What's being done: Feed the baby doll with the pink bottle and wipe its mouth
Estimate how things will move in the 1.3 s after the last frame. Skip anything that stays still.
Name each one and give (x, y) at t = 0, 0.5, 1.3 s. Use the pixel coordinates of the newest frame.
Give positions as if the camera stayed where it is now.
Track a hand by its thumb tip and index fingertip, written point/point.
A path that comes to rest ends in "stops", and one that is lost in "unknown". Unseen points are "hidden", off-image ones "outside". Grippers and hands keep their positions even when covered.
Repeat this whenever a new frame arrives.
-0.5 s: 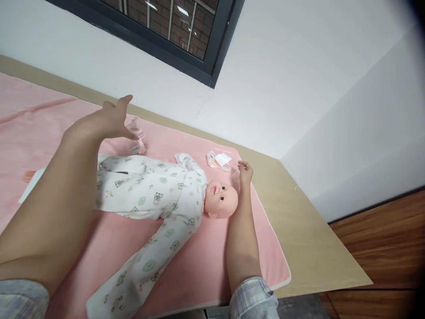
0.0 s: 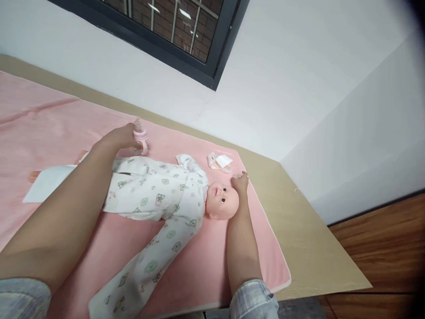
pink baby bottle: (151, 135) (163, 132) (201, 146)
clear bottle cap: (238, 176) (250, 157) (212, 137)
right hand: (233, 179)/(243, 171) (246, 155)/(249, 151) (198, 148)/(214, 121)

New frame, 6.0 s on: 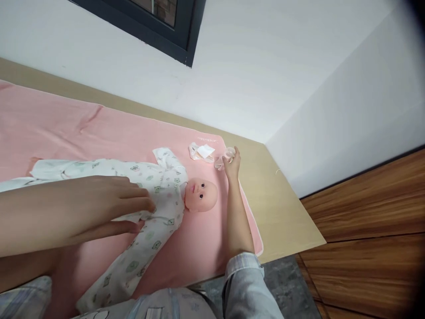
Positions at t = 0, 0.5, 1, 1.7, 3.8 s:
pink baby bottle: hidden hidden hidden (174, 157) (107, 143)
clear bottle cap: (230, 154) (229, 155) (231, 150) (190, 150) hidden
right hand: (224, 158)/(236, 148) (224, 157)/(235, 149) (224, 152)/(238, 145) (174, 164)/(197, 139) (222, 164)/(227, 162)

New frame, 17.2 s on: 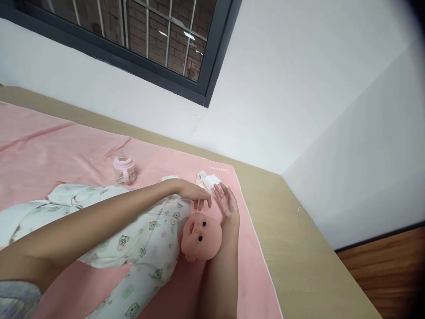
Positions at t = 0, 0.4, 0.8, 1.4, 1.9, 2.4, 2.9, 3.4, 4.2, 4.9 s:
white tissue: (212, 181) (212, 181) (204, 188) (197, 191) (197, 209) (186, 202) (184, 231) (185, 236) (186, 227) (189, 223)
left hand: (210, 202)/(209, 211) (200, 193)/(205, 196) (205, 193)/(207, 173) (197, 193)/(200, 179) (194, 210)/(197, 208) (188, 202)/(191, 200) (184, 224)/(184, 231) (181, 226)/(184, 238) (180, 216)/(186, 227) (179, 212)/(192, 221)
right hand: (227, 186)/(222, 184) (230, 186)/(225, 183) (218, 189)/(211, 186) (206, 194)/(206, 194) (204, 197)/(202, 196) (216, 188)/(217, 181) (208, 192)/(205, 192) stops

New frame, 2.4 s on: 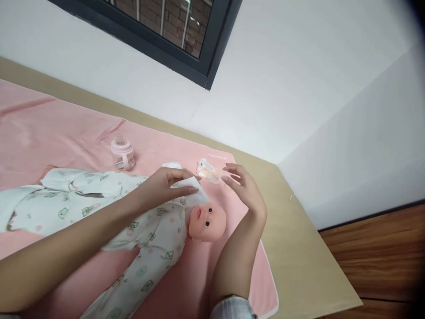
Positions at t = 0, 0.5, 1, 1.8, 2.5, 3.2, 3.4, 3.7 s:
white tissue: (191, 190) (191, 216) (191, 219) (192, 211) (195, 207) stops
left hand: (199, 190)/(200, 187) (192, 210)/(191, 217) (188, 213)/(191, 223) (187, 203)/(193, 213) (186, 199)/(198, 208) (190, 206)/(202, 214) (190, 206)/(201, 213) (189, 203)/(201, 211)
right hand: (224, 176)/(224, 169) (211, 180)/(207, 179) stops

